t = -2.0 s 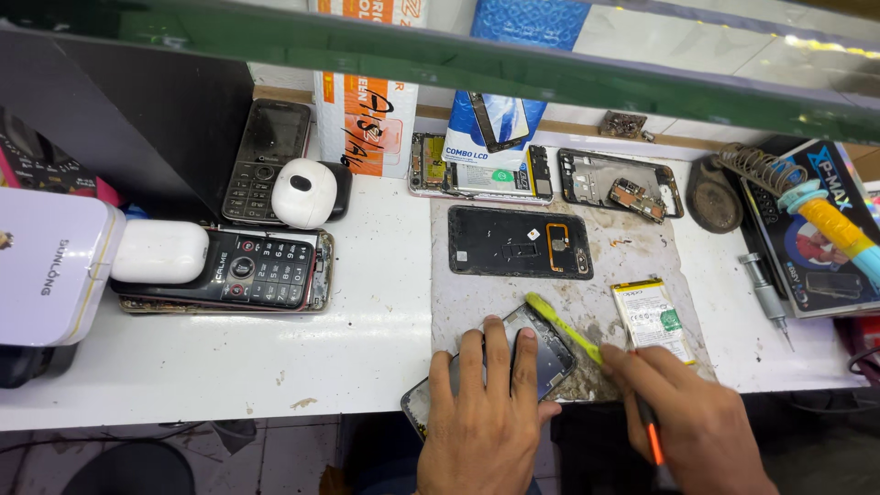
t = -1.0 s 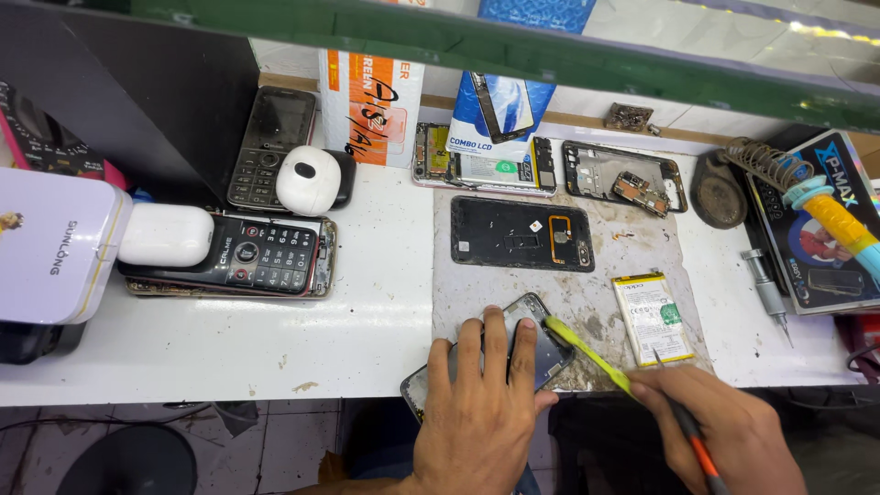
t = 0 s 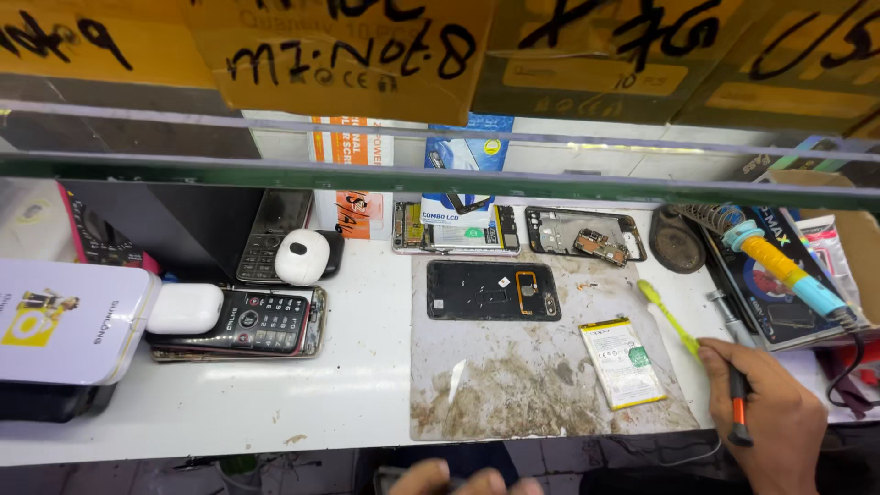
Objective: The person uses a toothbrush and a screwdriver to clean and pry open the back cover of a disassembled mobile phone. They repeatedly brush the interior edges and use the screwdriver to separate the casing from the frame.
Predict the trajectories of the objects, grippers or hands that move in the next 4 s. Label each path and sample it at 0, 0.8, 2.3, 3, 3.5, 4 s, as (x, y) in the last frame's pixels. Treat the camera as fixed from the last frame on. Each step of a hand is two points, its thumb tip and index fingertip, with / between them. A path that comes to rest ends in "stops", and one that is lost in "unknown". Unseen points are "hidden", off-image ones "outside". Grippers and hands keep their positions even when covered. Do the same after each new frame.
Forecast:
orange and black screwdriver: (737, 392) (582, 351) (616, 460) (612, 470) (603, 452) (596, 435)
black and silver phone frame: (447, 485) (483, 409) (453, 368) stops
left hand: outside/(577, 464) (468, 434)/(451, 382) (504, 458)/(506, 419) (509, 452)/(508, 419) (504, 466)/(505, 420) (507, 448)/(510, 418)
right hand: (703, 346)/(709, 342) (527, 337)/(532, 321) (580, 432)/(588, 417) (577, 449)/(577, 437) (566, 435)/(566, 419) (562, 422)/(563, 408)

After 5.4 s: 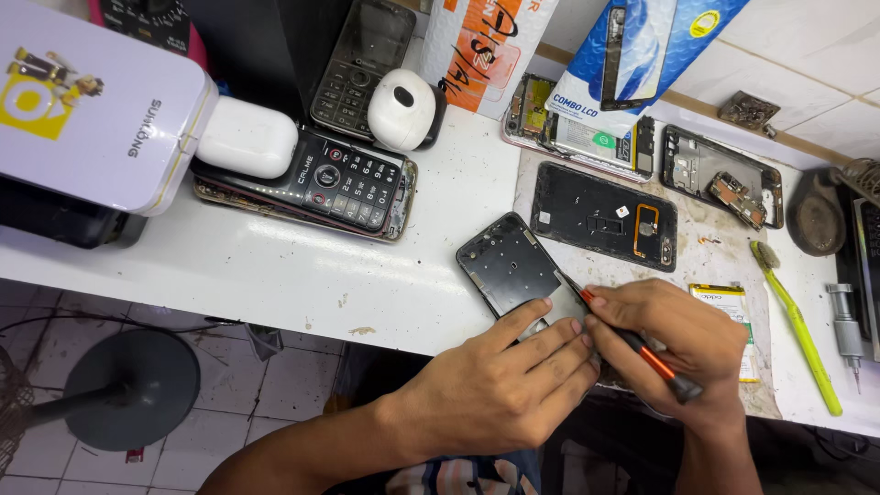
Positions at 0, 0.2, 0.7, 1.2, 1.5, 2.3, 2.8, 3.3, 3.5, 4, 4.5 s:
orange and black screwdriver: (630, 337) (688, 368) (694, 423) (687, 436) (692, 438) (663, 408) (671, 407) (649, 389) (668, 408) (666, 402) (666, 410)
black and silver phone frame: (533, 296) (548, 314) (573, 375) (578, 376) stops
left hand: (578, 388)/(586, 359) (591, 427)/(606, 396) (595, 436)/(602, 406) (607, 436)/(614, 404) (609, 430)/(605, 401) (599, 440)/(612, 397) (600, 442)/(611, 403) (602, 446)/(611, 407) (600, 449)/(608, 410) (604, 442)/(610, 410) (605, 440)/(610, 403)
right hand: (599, 323)/(606, 309) (651, 354)/(659, 337) (679, 398)/(694, 387) (644, 410)/(662, 394) (646, 410)/(663, 395) (617, 371)/(634, 362) (632, 374)/(654, 364) (613, 358)/(633, 355) (617, 360)/(634, 354) (624, 371)/(644, 363) (619, 362)/(638, 358)

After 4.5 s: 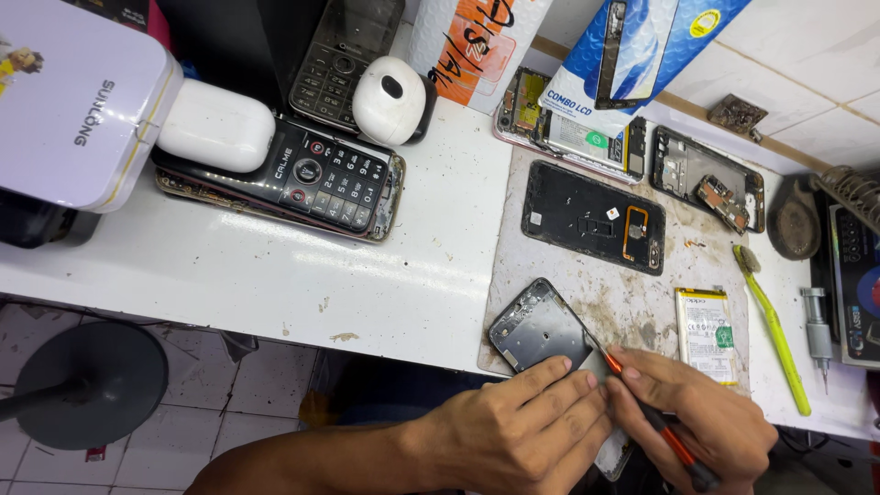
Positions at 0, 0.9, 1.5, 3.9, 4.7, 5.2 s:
orange and black screwdriver: (649, 411) (633, 384) (619, 333) hidden hidden (643, 340)
black and silver phone frame: (567, 377) (566, 373) (569, 371) hidden hidden (477, 263)
right hand: (603, 362)/(623, 359) (583, 335)/(601, 334) (572, 319)/(590, 319) outside outside/(826, 494) (679, 315)/(618, 326)

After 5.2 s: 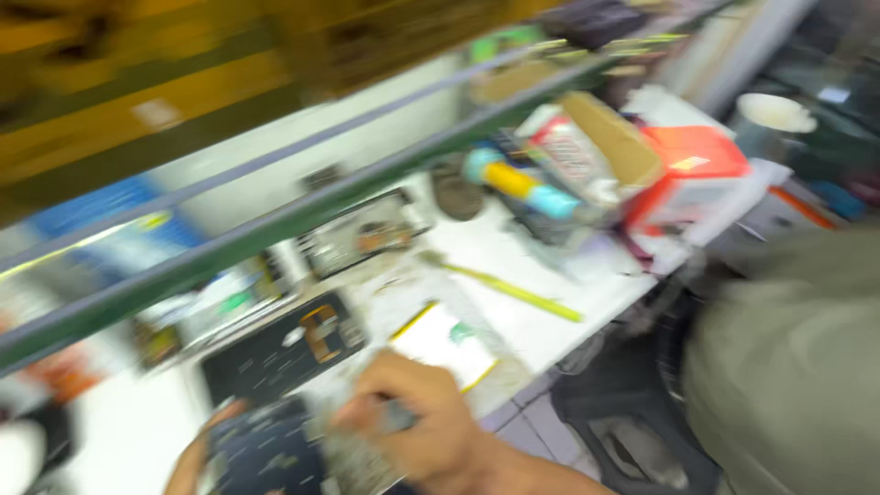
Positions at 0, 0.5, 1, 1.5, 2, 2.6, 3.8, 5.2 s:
orange and black screwdriver: (392, 411) (489, 405) (463, 445) (458, 444) (453, 437) (458, 429) (480, 437) (440, 440)
black and silver phone frame: (268, 454) outside outside stops
left hand: (323, 425)/(297, 359) (325, 474)/(301, 401) (342, 464)/(308, 411) stops
right hand: (389, 370)/(374, 414) (464, 397)/(460, 387) (423, 424)/(435, 419) (421, 421)/(433, 424) (417, 419)/(427, 416) (419, 413)/(428, 409) (452, 422)/(449, 410) (410, 422)/(410, 415)

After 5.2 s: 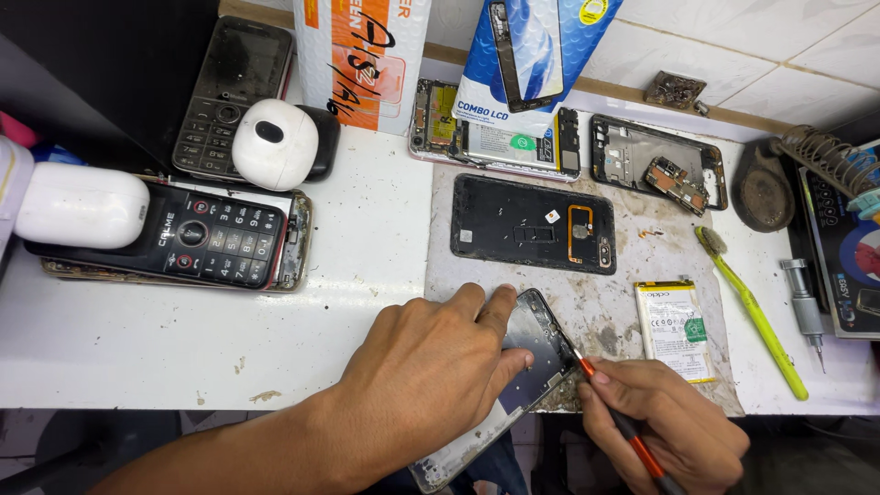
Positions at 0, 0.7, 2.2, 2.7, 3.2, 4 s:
orange and black screwdriver: (620, 418) (635, 420) (703, 459) (698, 460) (584, 369) (623, 436)
black and silver phone frame: (490, 389) (492, 389) hidden hidden hidden (537, 415)
right hand: (585, 377)/(602, 375) (593, 378)/(605, 375) (681, 436)/(708, 443) (661, 435)/(674, 418) (557, 357)/(555, 335) (613, 432)/(625, 416)

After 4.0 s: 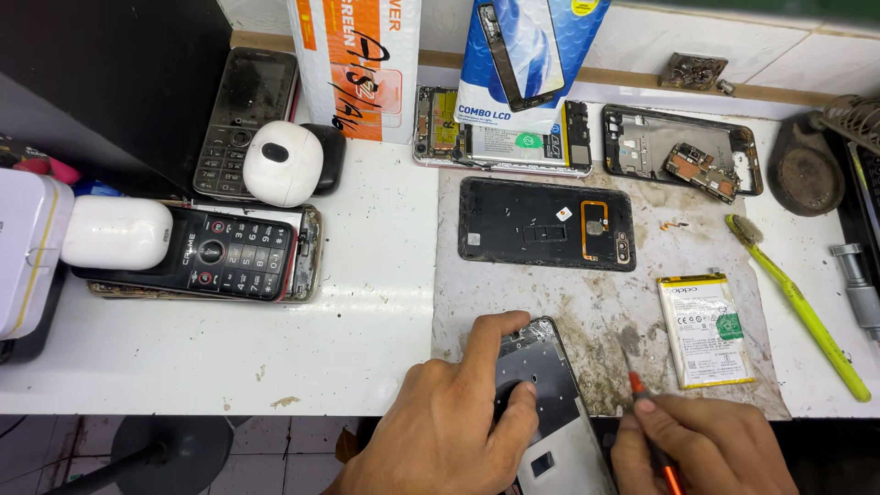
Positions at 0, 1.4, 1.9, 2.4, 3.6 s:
orange and black screwdriver: (656, 440) (690, 460) (624, 444) (658, 438) (624, 424)
black and silver phone frame: (547, 419) (538, 421) (541, 427) (540, 430) (526, 425)
left hand: (522, 398)/(512, 327) (507, 422)/(519, 418) (527, 420)/(521, 413) (529, 417)/(521, 412) (506, 408)/(506, 409)
right hand: (645, 436)/(657, 419) (664, 454)/(664, 434) (605, 424)/(614, 412) (636, 418)/(640, 392) (600, 400)/(610, 390)

